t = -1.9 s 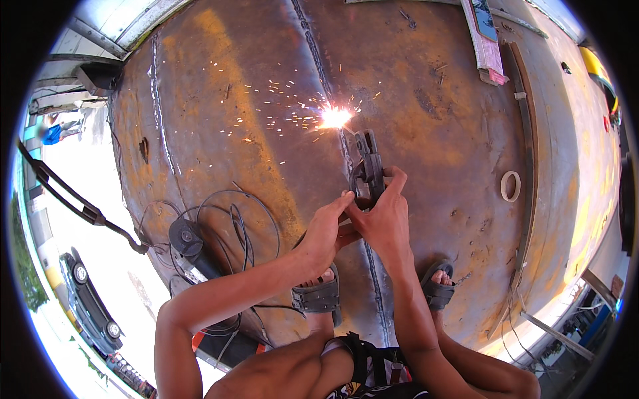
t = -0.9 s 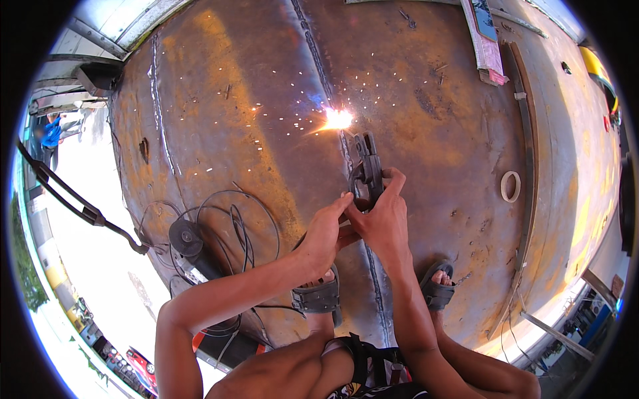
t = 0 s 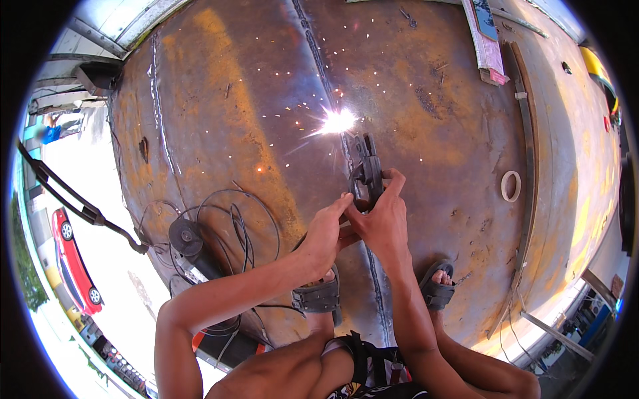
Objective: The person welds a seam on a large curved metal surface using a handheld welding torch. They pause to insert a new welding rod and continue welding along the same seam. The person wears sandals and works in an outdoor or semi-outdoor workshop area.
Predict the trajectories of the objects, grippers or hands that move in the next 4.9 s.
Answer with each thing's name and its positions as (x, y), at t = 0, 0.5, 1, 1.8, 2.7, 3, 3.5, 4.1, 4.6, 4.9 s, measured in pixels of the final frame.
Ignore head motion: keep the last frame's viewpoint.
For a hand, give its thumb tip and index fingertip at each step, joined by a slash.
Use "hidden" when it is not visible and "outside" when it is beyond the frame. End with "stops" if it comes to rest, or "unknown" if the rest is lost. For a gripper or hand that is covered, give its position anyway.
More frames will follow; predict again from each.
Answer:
left hand: (347, 195)/(361, 203) (347, 195)/(363, 203) (348, 196)/(362, 205) (348, 198)/(363, 205) (351, 212)/(358, 204) stops

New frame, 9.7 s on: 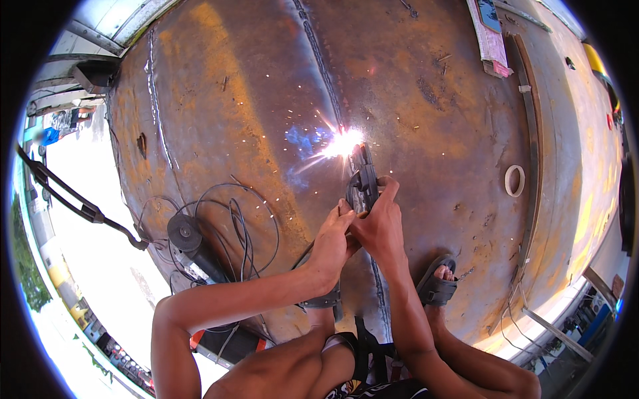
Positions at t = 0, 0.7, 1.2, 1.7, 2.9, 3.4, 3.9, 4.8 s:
black welding electrode holder with rod: (365, 180) (365, 181) (366, 182) (365, 184) (366, 187) (366, 187) (432, 194) (431, 207)
left hand: (347, 208)/(357, 204) (348, 210)/(357, 205) (348, 209)/(357, 206) (349, 213)/(357, 207) (350, 215)/(356, 207) (349, 219)/(354, 211) (387, 276)/(389, 240) (321, 291)/(322, 281)
right hand: (343, 201)/(379, 182) (343, 202)/(379, 184) (343, 203)/(380, 184) (344, 204)/(379, 187) (344, 206)/(379, 191) (344, 208)/(379, 189) (422, 193)/(427, 189) (426, 218)/(426, 208)

